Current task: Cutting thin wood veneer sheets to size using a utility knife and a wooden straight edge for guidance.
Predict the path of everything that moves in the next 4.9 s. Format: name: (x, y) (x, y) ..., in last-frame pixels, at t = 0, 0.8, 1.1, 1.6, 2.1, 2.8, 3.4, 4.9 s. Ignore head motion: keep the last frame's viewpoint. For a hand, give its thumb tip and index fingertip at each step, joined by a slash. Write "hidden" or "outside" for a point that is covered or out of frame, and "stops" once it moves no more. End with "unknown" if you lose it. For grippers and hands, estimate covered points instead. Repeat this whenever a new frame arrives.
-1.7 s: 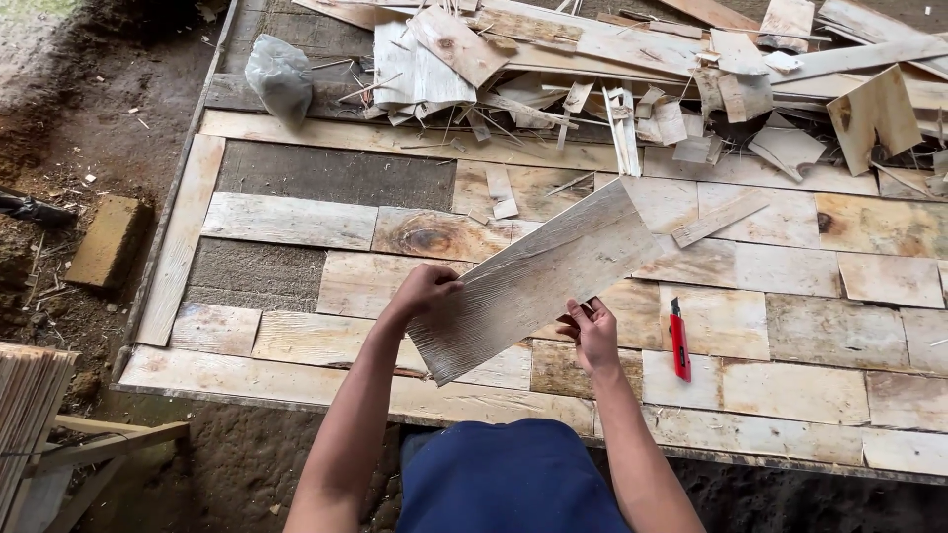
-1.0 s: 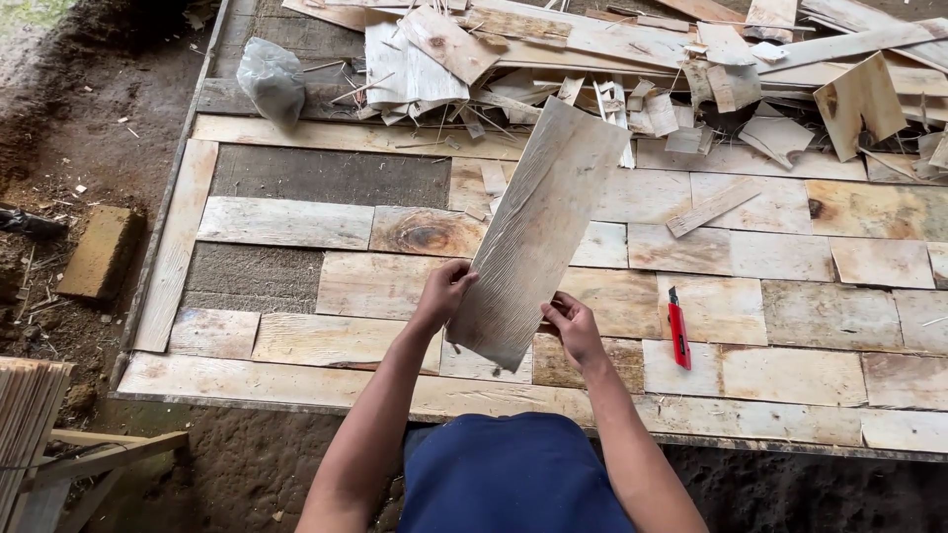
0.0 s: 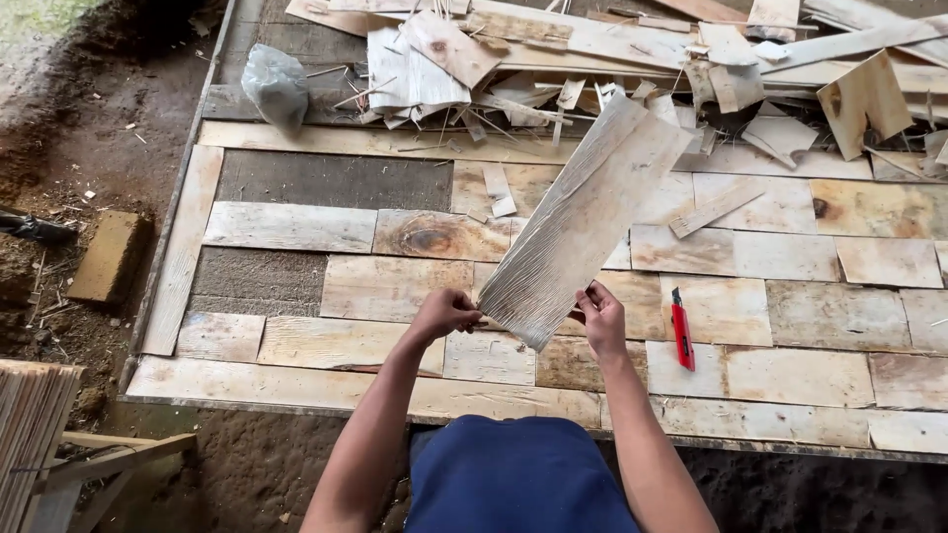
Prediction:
wide stained veneer sheet: (584, 221) (602, 228) (638, 212) (458, 208) (345, 188) (327, 158) (349, 169) (351, 135)
small pale rectangular veneer offcut: (499, 190) (499, 190) (499, 190) (499, 190) (499, 190) (498, 196) (501, 203) (528, 47)
left hand: (480, 319)/(476, 317) (475, 305)/(479, 308) (500, 287)/(492, 261) (392, 284)/(389, 285) (319, 290)/(318, 282) (325, 250)/(312, 239) (350, 264)/(336, 253) (350, 258)/(336, 242)
right hand: (581, 291)/(581, 283) (599, 293)/(598, 286) (608, 286)/(608, 280) (497, 261)/(506, 248) (474, 221)/(483, 203) (486, 216)/(493, 205) (484, 209)/(501, 190) (429, 278)/(430, 275)

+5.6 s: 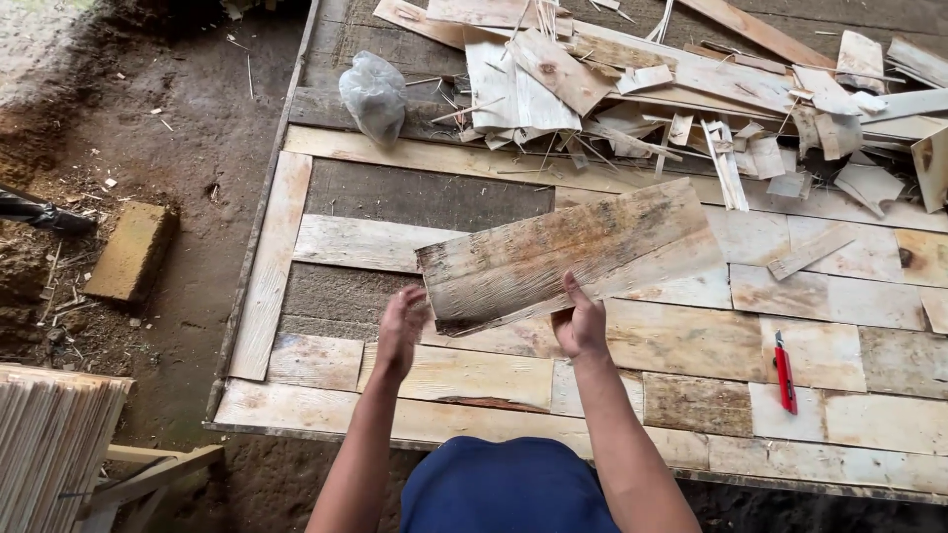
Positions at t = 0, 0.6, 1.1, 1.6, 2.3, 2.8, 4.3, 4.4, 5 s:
wide stained veneer sheet: (567, 259) (488, 254) (459, 259) (465, 222) (462, 206) (462, 206) (461, 202) (461, 198) (546, 262)
left hand: (401, 294)/(415, 285) (364, 286)/(363, 275) (363, 258)/(353, 247) (382, 227)/(361, 211) (387, 216)/(367, 197) (389, 218)/(368, 195) (389, 215)/(365, 193) (384, 212)/(359, 189) (423, 298)/(418, 295)
right hand: (567, 284)/(565, 277) (614, 263)/(612, 254) (570, 271)/(574, 269) (561, 231)/(564, 228) (555, 222)/(557, 216) (555, 224)/(557, 218) (555, 217)/(560, 212) (555, 212)/(563, 208) (610, 287)/(603, 280)

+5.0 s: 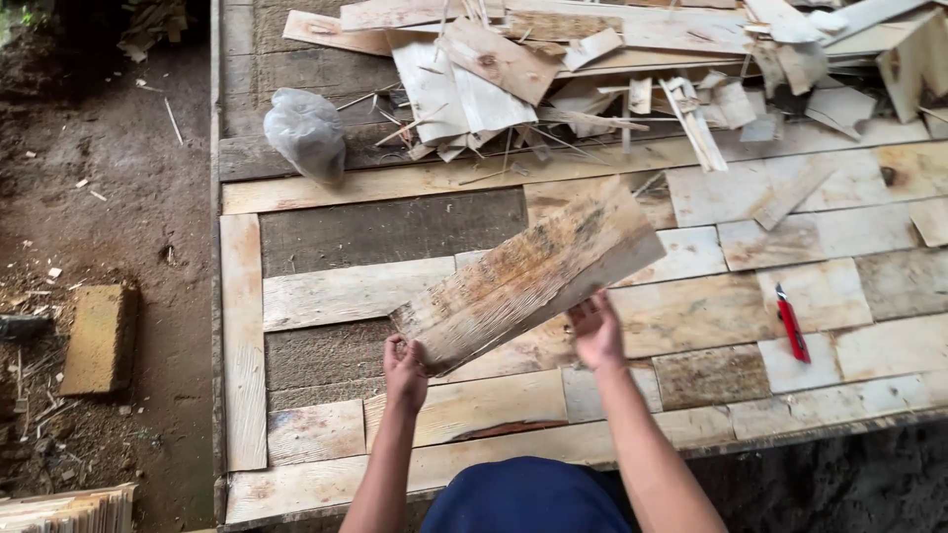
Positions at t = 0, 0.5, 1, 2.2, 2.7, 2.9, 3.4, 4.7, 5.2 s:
wide stained veneer sheet: (529, 277) (590, 302) (603, 329) (614, 326) (611, 325) stops
red utility knife: (791, 326) (791, 326) (791, 326) (791, 326) (790, 322) (786, 320) (792, 306) (622, 237) (622, 238)
left hand: (410, 340)/(405, 339) (510, 380)/(493, 359) (590, 392)/(565, 369) (611, 343)/(604, 316) (627, 323)/(622, 272) (618, 323)/(613, 275) (615, 326)/(614, 276) (609, 311)/(616, 278) (611, 310)/(617, 278)
right hand: (600, 293)/(591, 284) (605, 330)/(608, 318) (633, 337)/(634, 324) (701, 345)/(701, 335) (778, 334)/(799, 321) (777, 330)/(796, 318) (788, 310)/(789, 308) (619, 236)/(623, 241) (618, 237)/(622, 243)

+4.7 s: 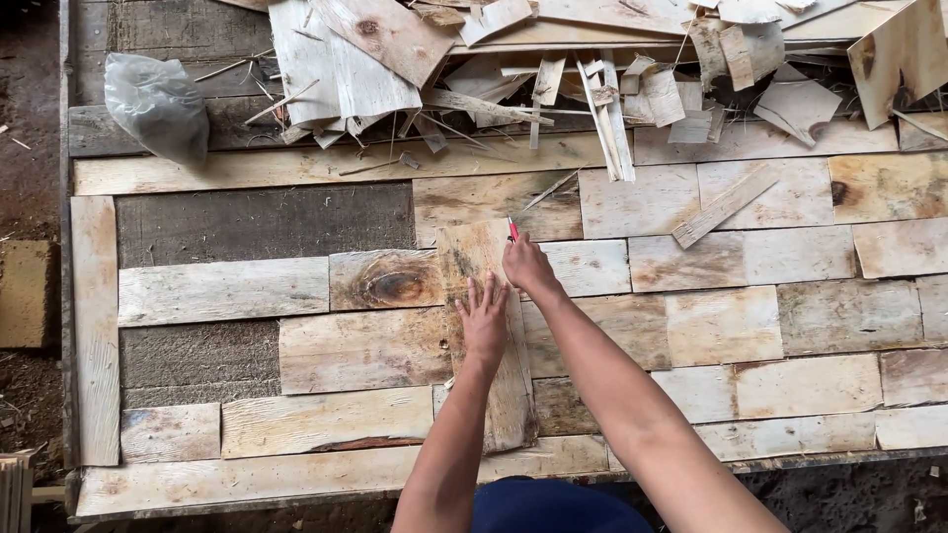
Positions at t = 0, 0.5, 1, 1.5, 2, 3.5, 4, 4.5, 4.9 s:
red utility knife: (517, 244) (517, 245) (516, 244) (515, 244) (517, 256) (518, 243) (517, 245) (519, 260) (522, 274)
right hand: (506, 246)/(517, 249) (506, 247)/(516, 251) (503, 248)/(515, 256) (501, 250)/(513, 258) (504, 261)/(515, 271) (508, 243)/(517, 254) (504, 249)/(513, 259) (504, 266)/(513, 274) (508, 277)/(517, 287)

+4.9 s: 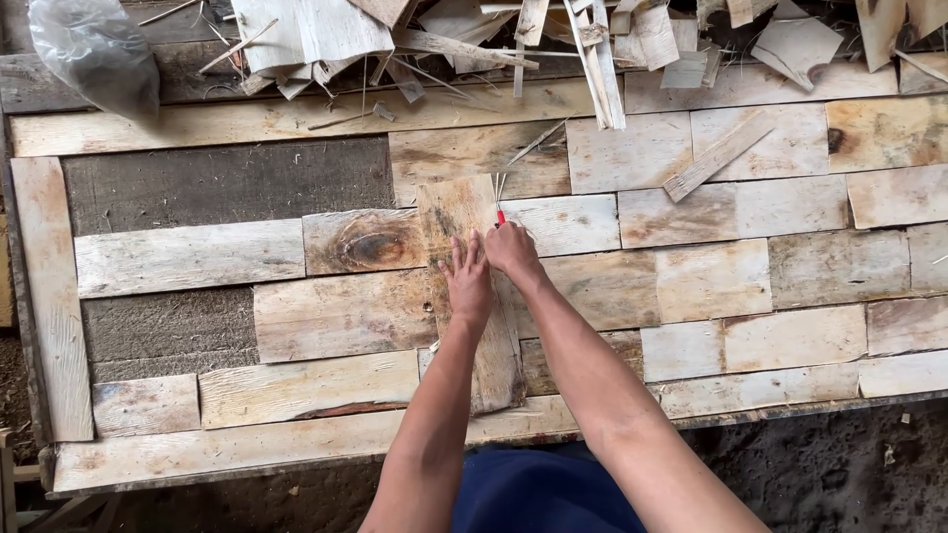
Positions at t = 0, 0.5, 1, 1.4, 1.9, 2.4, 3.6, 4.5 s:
red utility knife: (504, 230) (506, 247) (517, 271) (517, 245) (508, 229) (509, 248) (519, 300) (526, 317)
left hand: (478, 283)/(493, 246) (481, 276)/(492, 249) (479, 277)/(492, 247) (477, 287)/(493, 248) (480, 283)/(493, 250) (480, 277)/(494, 249) (487, 290)/(496, 267) (491, 310)/(496, 269)
right hand: (489, 233)/(499, 244) (488, 255)/(498, 265) (509, 269)/(516, 283) (509, 243)/(517, 253) (495, 230)/(504, 241) (497, 251)/(504, 263) (502, 301)/(508, 314) (517, 306)/(522, 319)

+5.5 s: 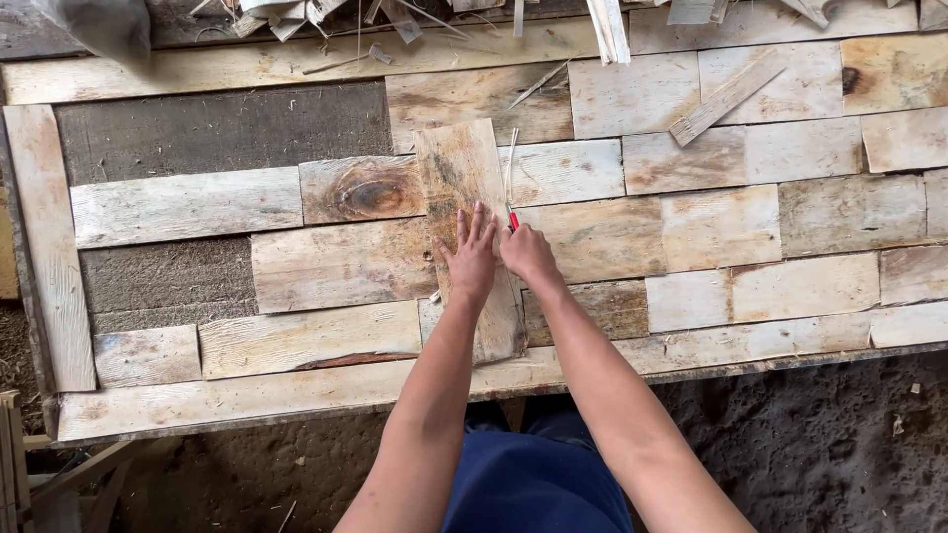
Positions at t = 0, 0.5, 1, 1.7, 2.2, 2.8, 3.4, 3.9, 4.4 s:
wide stained veneer sheet: (470, 241) (470, 243) (469, 243) (468, 242) (472, 245) (471, 230) (496, 229) stops
red utility knife: (517, 235) (517, 242) (517, 255) (526, 280) (542, 280) (546, 283) (565, 236) (569, 234) (576, 232)
left hand: (493, 263)/(496, 219) (493, 261)/(496, 220) (495, 259)/(497, 219) (496, 262)/(496, 218) (470, 251)/(431, 229) (443, 231)/(424, 220) (458, 228)/(444, 210) (460, 229)/(449, 212) (465, 234)/(446, 216)
right hand: (505, 231)/(513, 245) (502, 243)/(513, 255) (498, 260)/(511, 272) (508, 288)/(515, 302) (527, 292)/(536, 291) (518, 285)/(529, 278) (544, 225)/(546, 230) (547, 225)/(551, 232) (555, 227)/(559, 231)

